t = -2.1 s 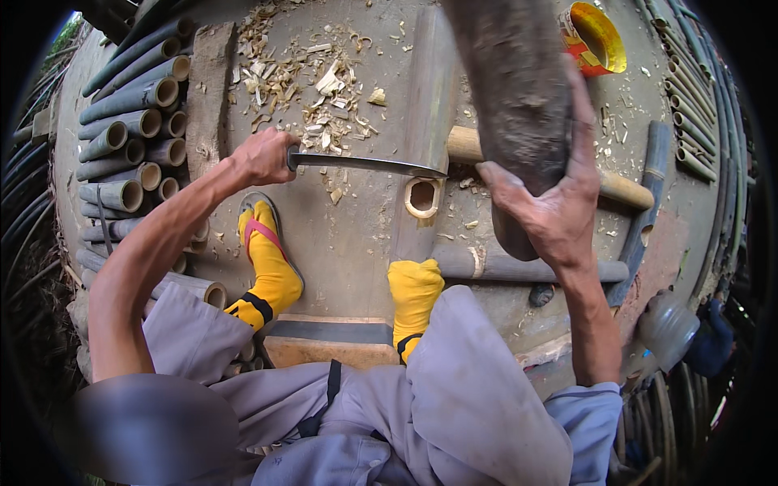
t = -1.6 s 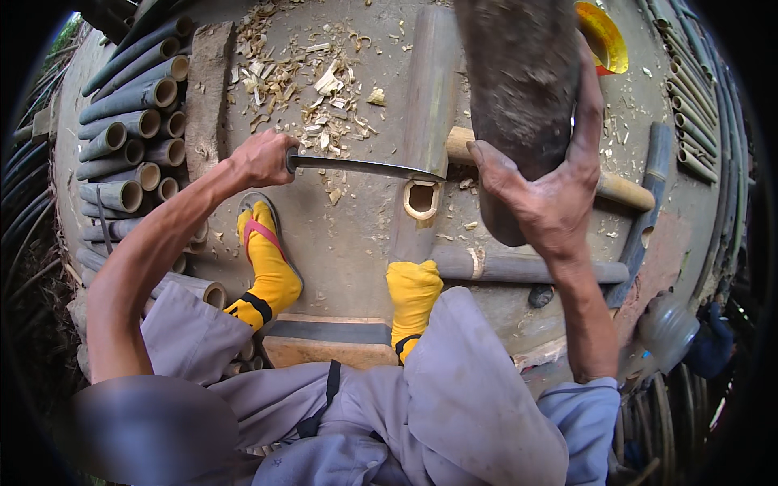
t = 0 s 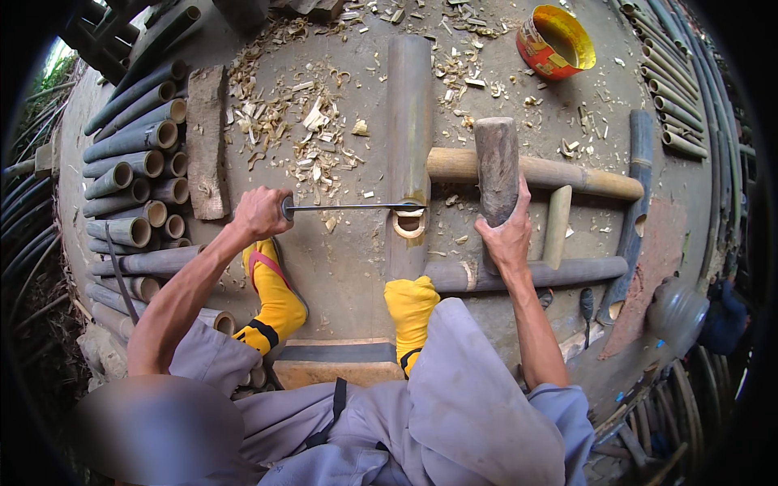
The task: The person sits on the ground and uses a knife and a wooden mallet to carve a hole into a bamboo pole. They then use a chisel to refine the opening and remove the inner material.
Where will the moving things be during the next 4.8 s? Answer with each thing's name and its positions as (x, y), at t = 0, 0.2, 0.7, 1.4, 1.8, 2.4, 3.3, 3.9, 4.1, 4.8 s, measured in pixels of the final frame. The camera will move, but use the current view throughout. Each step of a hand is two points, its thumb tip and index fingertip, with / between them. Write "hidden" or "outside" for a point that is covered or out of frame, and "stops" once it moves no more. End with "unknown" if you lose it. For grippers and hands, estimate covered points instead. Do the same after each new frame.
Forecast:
long machete knife: (344, 207) (342, 214) (352, 242) (352, 238) (355, 237) (354, 233) (344, 157) (358, 204) stops
wooden log mallet: (497, 188) (497, 187) (509, 203) (418, 332) (419, 324) (404, 353) (521, 205) (494, 186) (425, 199) (414, 147)
left hand: (285, 218)/(282, 207) (287, 224)/(284, 213) (290, 236)/(290, 225) (290, 230)/(290, 218) (291, 228)/(292, 215) (287, 224)/(292, 212) (293, 207)/(290, 190) (295, 218)/(292, 205) (298, 215)/(300, 202) (293, 217)/(290, 210)
right hand: (481, 216)/(522, 173) (477, 215)/(521, 176) (489, 241)/(526, 199) (460, 315)/(442, 287) (456, 306)/(444, 267) (440, 316)/(426, 292) (500, 240)/(530, 201) (475, 232)/(524, 161) (452, 238)/(449, 169) (423, 205)/(430, 104)

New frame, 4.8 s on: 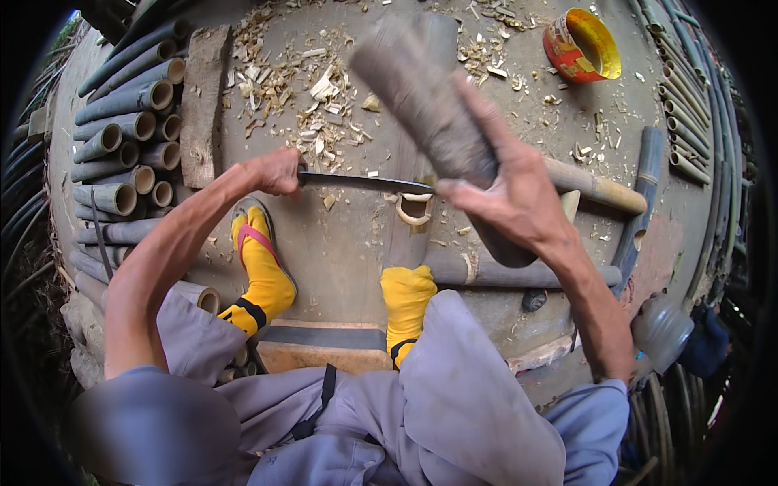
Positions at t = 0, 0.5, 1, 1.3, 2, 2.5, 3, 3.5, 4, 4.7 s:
long machete knife: (359, 182) (358, 191) (358, 194) (366, 211) (349, 205) (350, 204) (374, 123) (366, 184) (358, 196) (372, 184)
wooden log mallet: (444, 131) (494, 186) (515, 234) (514, 233) (437, 246) (392, 312) (543, 204) (545, 215) (486, 251) (480, 226)
left hand: (292, 189)/(289, 181) (296, 193)/(297, 176) (294, 194)/(293, 182) (300, 209)/(301, 191) (290, 191)/(300, 180) (298, 186)/(302, 178) (326, 182)/(322, 167) (302, 193)/(301, 178) (295, 192)/(297, 180) (324, 221)/(323, 208)
right hand: (445, 194)/(466, 88) (481, 227)/(519, 158) (497, 269)/(543, 216) (497, 270)/(540, 217) (458, 271)/(416, 255) (431, 296)/(386, 317) (526, 227)/(570, 188) (508, 260)/(567, 213) (484, 286)/(517, 224) (471, 262)/(507, 206)

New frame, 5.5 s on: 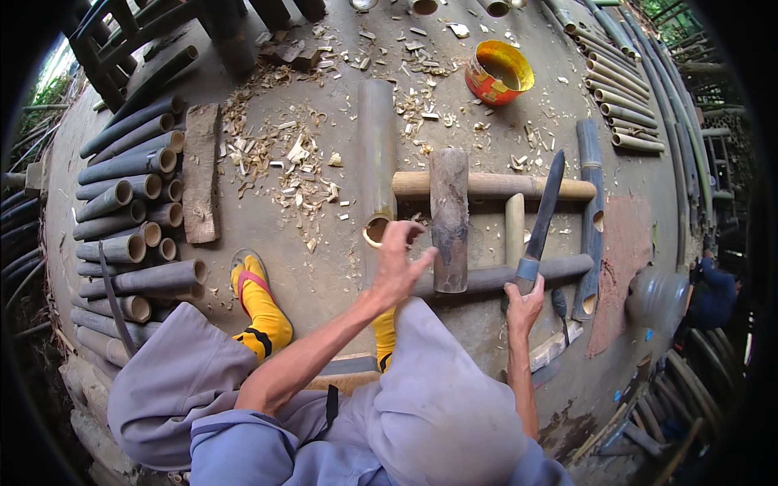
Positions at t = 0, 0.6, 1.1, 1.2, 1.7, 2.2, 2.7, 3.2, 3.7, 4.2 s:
long machete knife: (540, 231) (526, 232) (523, 238) stops
wooden log mallet: (449, 221) (449, 221) (459, 222) (456, 219) (450, 292) (391, 307) (329, 319) (324, 352) (359, 341) (359, 341)
left hand: (434, 253)/(420, 231) (371, 237)/(357, 230) (364, 222)/(353, 223) (372, 226)/(359, 225) (356, 226)/(351, 229) (349, 241)/(346, 240) (340, 237)/(336, 237) (337, 243)/(334, 242) (346, 199)/(339, 195) (320, 135)/(304, 114)
right hand: (508, 285)/(528, 272) (512, 275)/(532, 262) (446, 263)/(485, 234) (443, 256)/(483, 225) (452, 323)/(485, 297) (610, 287)/(652, 259) (667, 230)/(694, 208) (670, 240)/(691, 221) (441, 332)/(441, 316) (363, 82)/(357, 69)

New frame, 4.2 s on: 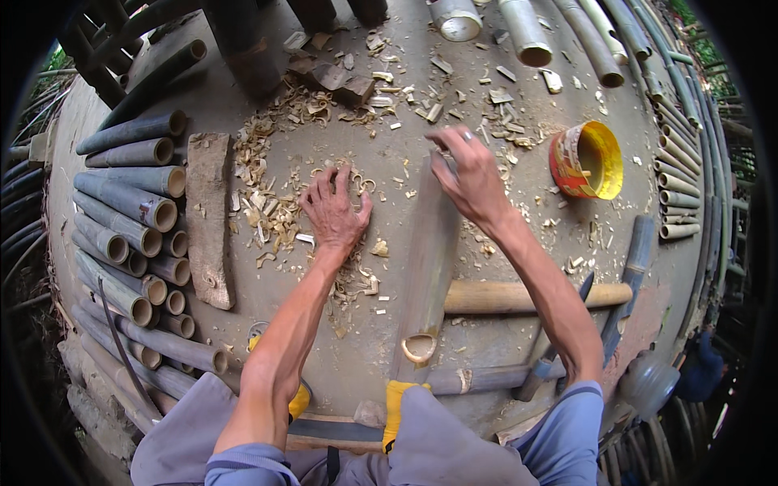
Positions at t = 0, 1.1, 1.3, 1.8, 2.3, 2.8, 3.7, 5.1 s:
curved carving knife with black wrapped handle: hidden hidden hidden hidden (506, 473) (506, 473) (483, 450) (633, 248)
small pale bamboo scrap: (552, 80) hidden hidden (495, 123) (518, 389) hidden hidden hidden
left hand: (364, 197)/(347, 168) (363, 209)/(347, 174) (363, 208)/(349, 174) (356, 196)/(344, 166) (354, 223)/(354, 204) (348, 290)/(348, 282) (374, 335)/(373, 330) (362, 334)/(360, 331)
right hand: (438, 159)/(434, 138) (536, 81)/(540, 80) (552, 80)/(559, 82) (496, 145)/(498, 137) (512, 400)/(525, 392) (602, 431)/(613, 429) (499, 436)/(491, 441) (621, 187)/(618, 192)

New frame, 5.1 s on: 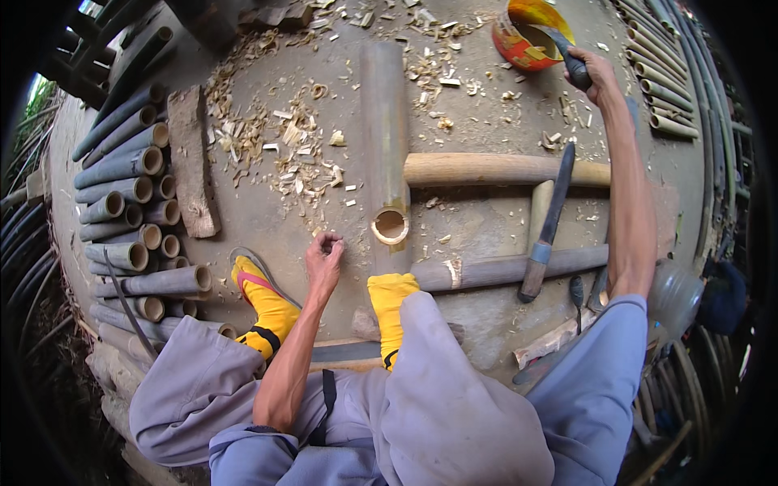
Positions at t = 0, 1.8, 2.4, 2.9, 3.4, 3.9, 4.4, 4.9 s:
curved carving knife with black wrapped handle: (571, 61) (542, 51) (413, 255) (395, 263) (424, 263) (400, 267) (417, 272) (563, 56)
left hand: (343, 240)/(341, 238) (421, 274)/(425, 268) (390, 257)/(399, 254) (380, 256)/(393, 257) (385, 253)/(395, 254) (375, 250)/(386, 248) (358, 239)/(368, 237) (348, 229)/(354, 226)
right hand: (572, 50)/(573, 57) (570, 80)/(575, 58) (415, 279)/(413, 270) (393, 279)/(394, 273) (421, 280)/(425, 278) (402, 273)/(404, 271) (444, 270)/(456, 259) (563, 86)/(575, 66)

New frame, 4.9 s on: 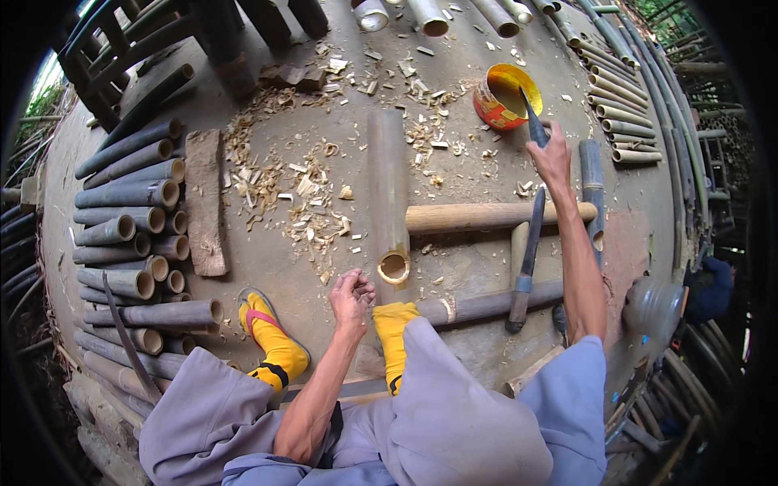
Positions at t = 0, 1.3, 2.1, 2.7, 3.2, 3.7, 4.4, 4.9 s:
curved carving knife with black wrapped handle: (535, 125) (444, 292) (435, 290) (447, 269) (411, 311) (428, 235) (429, 282) (385, 317)
left hand: (354, 274)/(359, 272) (429, 281)/(447, 280) (432, 279)/(432, 293) (421, 272)/(439, 263) (414, 296)/(413, 312) (396, 262)/(411, 251) (423, 286)/(438, 279) (382, 344)/(373, 330)
right hand: (534, 143)/(544, 125) (470, 296)/(438, 279) (441, 305)/(437, 278) (449, 273)/(439, 265) (408, 324)/(415, 307) (411, 259)/(409, 251) (427, 281)/(426, 273) (382, 328)/(371, 321)

